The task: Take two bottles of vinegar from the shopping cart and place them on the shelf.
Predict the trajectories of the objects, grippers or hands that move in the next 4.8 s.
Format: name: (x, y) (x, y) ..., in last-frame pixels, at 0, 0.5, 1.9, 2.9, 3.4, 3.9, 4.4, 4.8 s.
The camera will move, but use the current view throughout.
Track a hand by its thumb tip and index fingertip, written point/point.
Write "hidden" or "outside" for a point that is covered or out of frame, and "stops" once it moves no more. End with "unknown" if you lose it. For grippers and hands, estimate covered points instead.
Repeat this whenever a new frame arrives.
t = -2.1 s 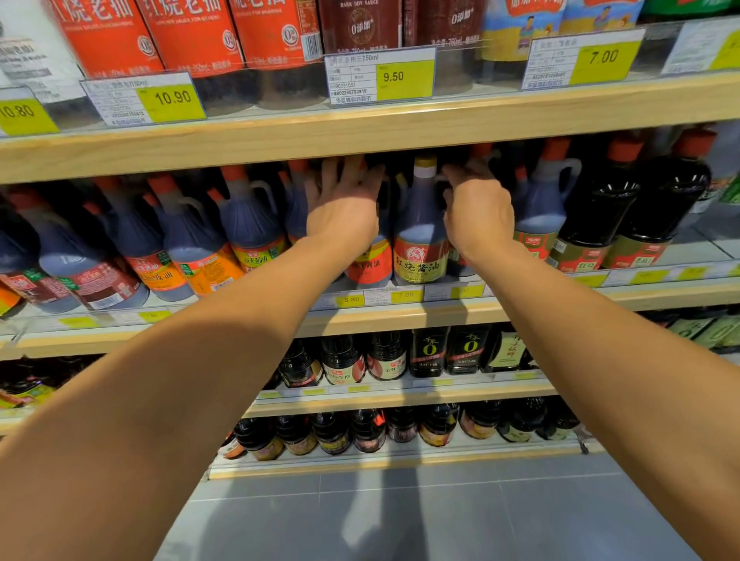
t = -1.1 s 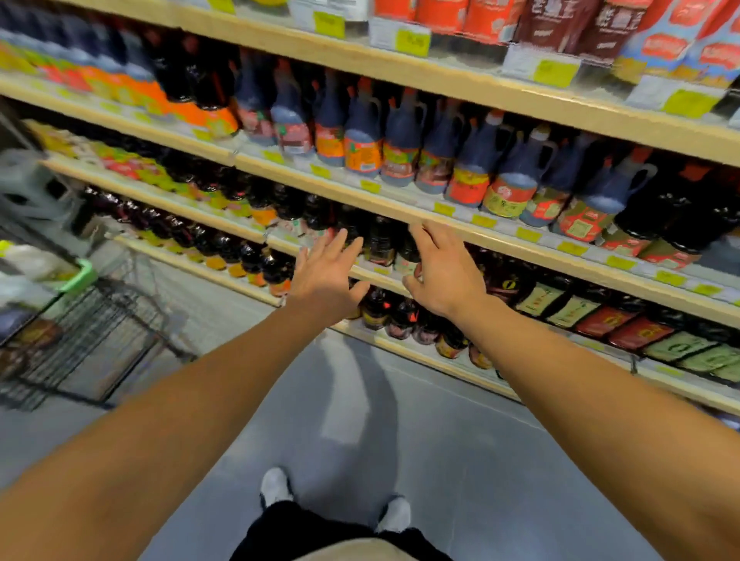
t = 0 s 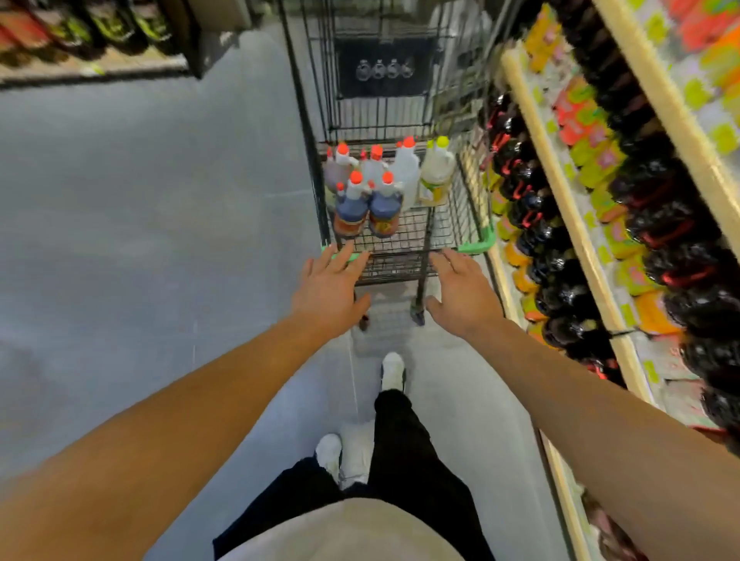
black wire shopping cart with green corners: (393, 150) (397, 156) (446, 398) outside outside outside outside outside
left hand: (371, 290)/(362, 247) (374, 272)/(367, 243) (422, 541)/(404, 495) outside outside outside outside outside
right hand: (425, 293)/(437, 248) (434, 251)/(429, 245) (486, 500)/(475, 486) outside outside outside outside outside

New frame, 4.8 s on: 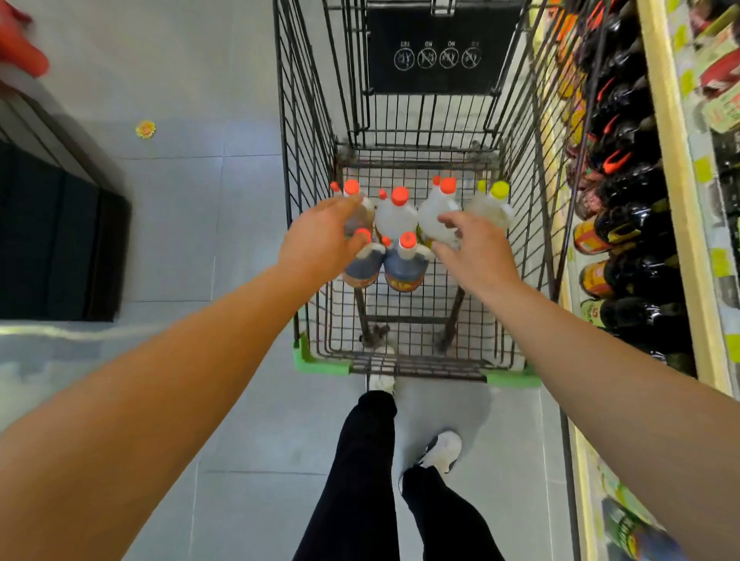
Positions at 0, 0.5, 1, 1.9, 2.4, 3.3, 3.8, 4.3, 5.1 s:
amber rice vinegar bottle with red cap and pale yellow label: (355, 212) (351, 198) (357, 200) (450, 229) outside hidden outside outside outside
clear vinegar bottle with red cap and orange-white label: (397, 217) (391, 204) (391, 199) (716, 257) hidden hidden outside outside outside
left hand: (362, 233)/(359, 196) (358, 201)/(365, 187) (360, 199)/(361, 192) (483, 140)/(483, 132) outside unknown
right hand: (432, 241)/(439, 215) (402, 202)/(408, 194) (407, 189)/(409, 185) outside unknown

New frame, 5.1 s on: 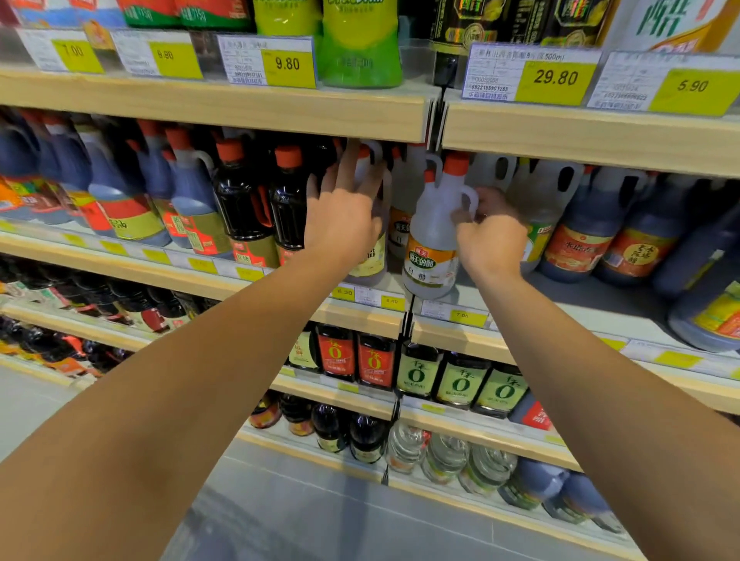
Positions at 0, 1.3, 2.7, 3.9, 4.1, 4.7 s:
left hand: (371, 218)/(372, 175) outside outside unknown
right hand: (461, 213)/(467, 215) outside outside unknown

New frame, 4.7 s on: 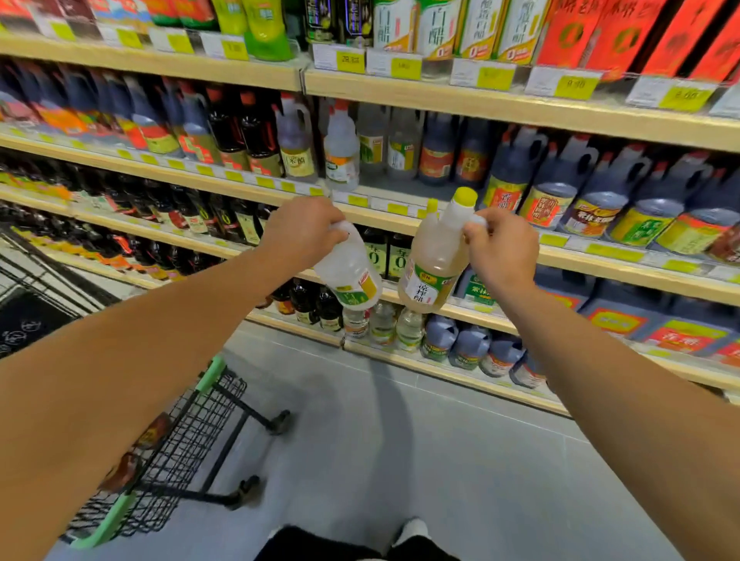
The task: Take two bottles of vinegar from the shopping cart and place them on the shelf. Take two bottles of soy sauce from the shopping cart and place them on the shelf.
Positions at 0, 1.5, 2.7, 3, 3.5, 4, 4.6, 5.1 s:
clear vinegar bottle with red cap and green-yellow label: (349, 268) (372, 163) (374, 162) (375, 156) stops
pale vinegar bottle with yellow cap: (438, 257) (424, 165) (416, 161) stops
left hand: (344, 230)/(335, 232) (372, 137)/(370, 132) (393, 134)/(383, 121) (376, 151)/(366, 143) (367, 179)/(365, 148) (323, 255)/(306, 224) (96, 432)/(61, 407) (18, 471)/outside
right hand: (476, 222)/(471, 224) (452, 144)/(450, 141) (432, 140)/(433, 134) (436, 139)/(434, 135) (431, 133)/(432, 128) (366, 237)/(376, 215) (142, 389)/(144, 355) (91, 412)/(91, 386)

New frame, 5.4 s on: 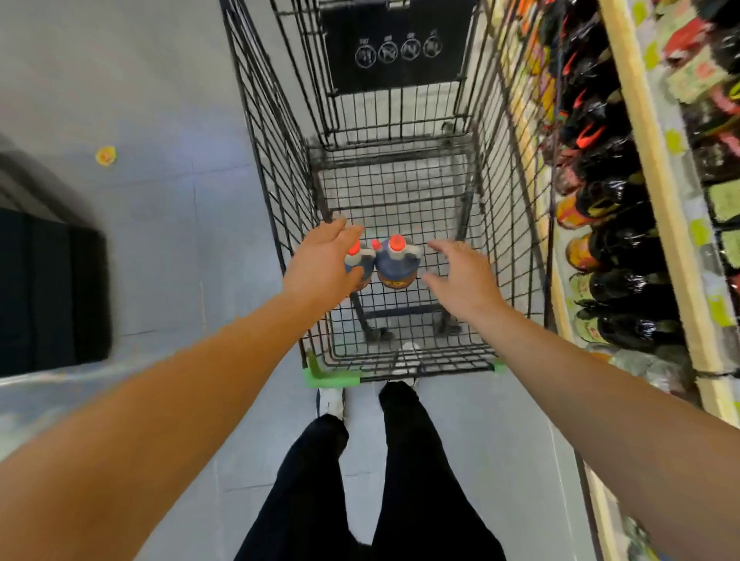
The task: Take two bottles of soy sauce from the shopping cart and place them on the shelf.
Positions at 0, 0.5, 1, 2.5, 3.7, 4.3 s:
dark sauce jug with red cap and orange-red label: (358, 264) (364, 260) (361, 261) outside outside outside
dark sauce jug with red cap and red-yellow label: (398, 263) (395, 254) (409, 255) outside hidden hidden
left hand: (357, 264)/(355, 220) (364, 257)/(366, 245) (356, 250)/(365, 246) unknown
right hand: (423, 273)/(430, 241) (401, 256)/(395, 236) (420, 246)/(416, 232) unknown

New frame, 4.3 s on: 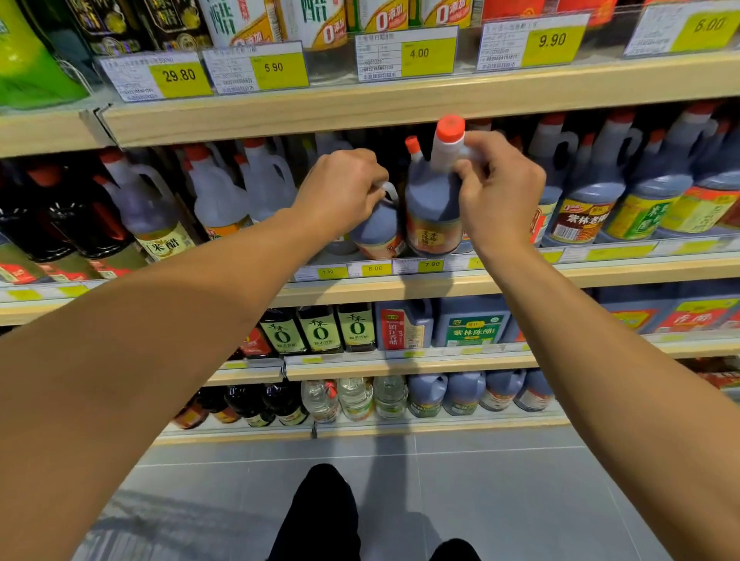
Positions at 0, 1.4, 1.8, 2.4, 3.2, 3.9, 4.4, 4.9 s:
dark sauce jug with red cap and orange-red label: (376, 224) (368, 225) (366, 222) (364, 208) (356, 207) stops
dark sauce jug with red cap and red-yellow label: (437, 197) (432, 198) (423, 206) (415, 203) (410, 199) (414, 200) (416, 197) (421, 197)
dark vinegar jug with red cap and yellow label: (476, 180) (476, 180) (476, 180) (476, 180) (476, 180) (476, 180) (476, 180) (468, 197)
left hand: (379, 189)/(375, 188) (366, 192)/(359, 190) (372, 182)/(366, 184) (363, 192)/(355, 187) (325, 245)/(310, 203) (371, 233)/(341, 222) (380, 238)/(343, 218) (427, 227)/(413, 183)
right hand: (465, 163)/(462, 143) (437, 198)/(435, 165) (423, 190)/(434, 178) (429, 190)/(446, 178) (397, 212)/(407, 169) (400, 229)/(450, 185) (407, 220)/(449, 190) (461, 135)/(476, 137)

